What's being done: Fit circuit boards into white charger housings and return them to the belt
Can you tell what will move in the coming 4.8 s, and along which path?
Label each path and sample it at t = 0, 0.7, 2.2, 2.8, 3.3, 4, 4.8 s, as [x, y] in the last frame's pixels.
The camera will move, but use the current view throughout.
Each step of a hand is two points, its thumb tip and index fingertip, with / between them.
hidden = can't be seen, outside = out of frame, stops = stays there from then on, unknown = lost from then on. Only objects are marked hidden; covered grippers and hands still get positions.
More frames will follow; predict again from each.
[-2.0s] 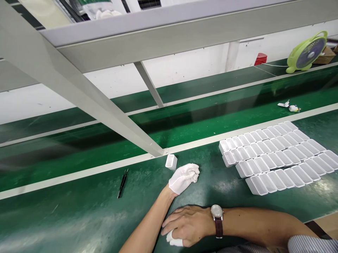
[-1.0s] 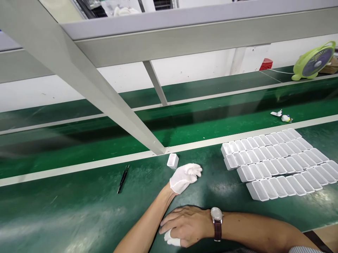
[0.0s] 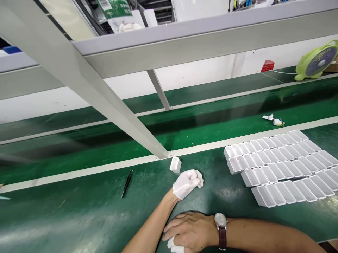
left hand: [201, 181]/[192, 182] [203, 187]/[199, 181] [201, 178]/[205, 176] stops
right hand: outside/[176, 247] outside/[176, 246] outside/[171, 249] [175, 251]/[168, 248] [175, 252]/[174, 248] [175, 248]/[167, 247] [176, 252]/[162, 246]

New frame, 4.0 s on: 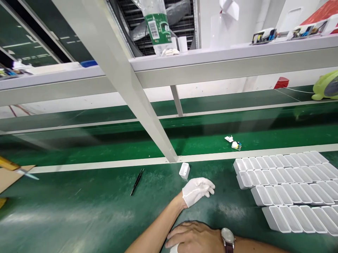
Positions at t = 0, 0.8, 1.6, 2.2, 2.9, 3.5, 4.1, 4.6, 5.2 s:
white charger housing: [184, 171] [184, 171] [184, 171] [184, 171] [185, 170] [186, 170] [193, 182] [192, 185] [194, 187]
circuit board with wired plug cap: [236, 145] [236, 145] [204, 161] [202, 166] [204, 220] [208, 215] [206, 206] [203, 223] [193, 218]
left hand: [210, 187]/[214, 187] [211, 188]/[214, 188] [212, 193]/[215, 190] [210, 192]/[211, 191] [186, 169]/[184, 162] [190, 180]/[186, 161] [196, 199]/[191, 167] [198, 194]/[195, 176] [201, 195]/[197, 177]
right hand: outside outside [207, 160]/[206, 154] [209, 161]/[211, 157] [217, 202]/[208, 184] [218, 200]/[210, 190] [214, 187]/[208, 170] [213, 195]/[210, 181] [210, 200]/[203, 190]

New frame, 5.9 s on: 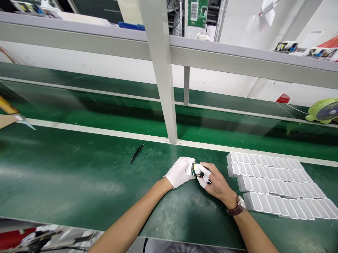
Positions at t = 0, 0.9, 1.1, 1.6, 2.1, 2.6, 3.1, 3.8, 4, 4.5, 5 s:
white charger housing: [191, 169] [190, 170] [191, 170] [194, 168] [192, 171] [192, 171] [192, 171] [186, 176] [188, 175] [189, 174] [198, 168]
left hand: [197, 177]/[195, 166] [198, 176]/[193, 171] [198, 175]/[193, 171] [195, 174]/[197, 168] [192, 168]/[193, 163] [193, 170]/[194, 160] [193, 170]/[194, 160] [175, 153]/[184, 150] [181, 162]/[187, 154] [184, 164]/[189, 157] [187, 173]/[194, 166]
right hand: [202, 177]/[199, 167] [202, 178]/[198, 168] [201, 178]/[196, 167] [204, 174]/[200, 164] [199, 179]/[193, 173] [197, 178]/[193, 169] [195, 178]/[193, 166] [194, 179]/[187, 173] [194, 182]/[187, 174] [193, 182]/[190, 171] [204, 167]/[199, 163]

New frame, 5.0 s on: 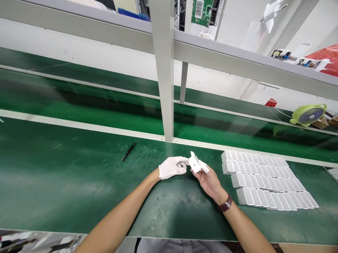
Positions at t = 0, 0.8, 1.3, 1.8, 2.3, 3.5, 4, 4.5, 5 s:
white charger housing: [195, 165] [190, 169] [187, 174] [199, 163] [192, 167] [182, 135] [163, 123] stops
left hand: [184, 171]/[191, 163] [176, 148]/[183, 152] [177, 149]/[182, 153] [186, 160]/[186, 159] [187, 170]/[188, 155] [196, 136]/[191, 137] [192, 155]/[188, 156] [189, 158]/[189, 156] [197, 155]/[197, 153]
right hand: [201, 164]/[196, 161] [193, 177]/[187, 167] [189, 180]/[187, 170] [203, 164]/[196, 162] [195, 173]/[193, 164] [172, 216]/[181, 209] [170, 227]/[180, 219] [168, 229]/[180, 220] [170, 224]/[177, 216]

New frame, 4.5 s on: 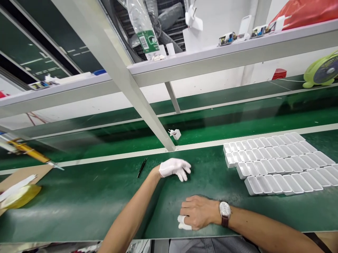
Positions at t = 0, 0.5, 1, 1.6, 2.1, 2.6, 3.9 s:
left hand: [184, 161]/[189, 159] [196, 156]/[197, 154] [197, 155]/[203, 154] [195, 153]/[202, 154] [195, 154]/[201, 156] [196, 157]/[202, 155] [197, 155]/[203, 153]
right hand: [179, 229]/[190, 220] [181, 225]/[188, 217] [184, 190]/[181, 186] [186, 183]/[183, 178] [189, 183]/[186, 177] [190, 181]/[187, 176] [193, 181]/[187, 176]

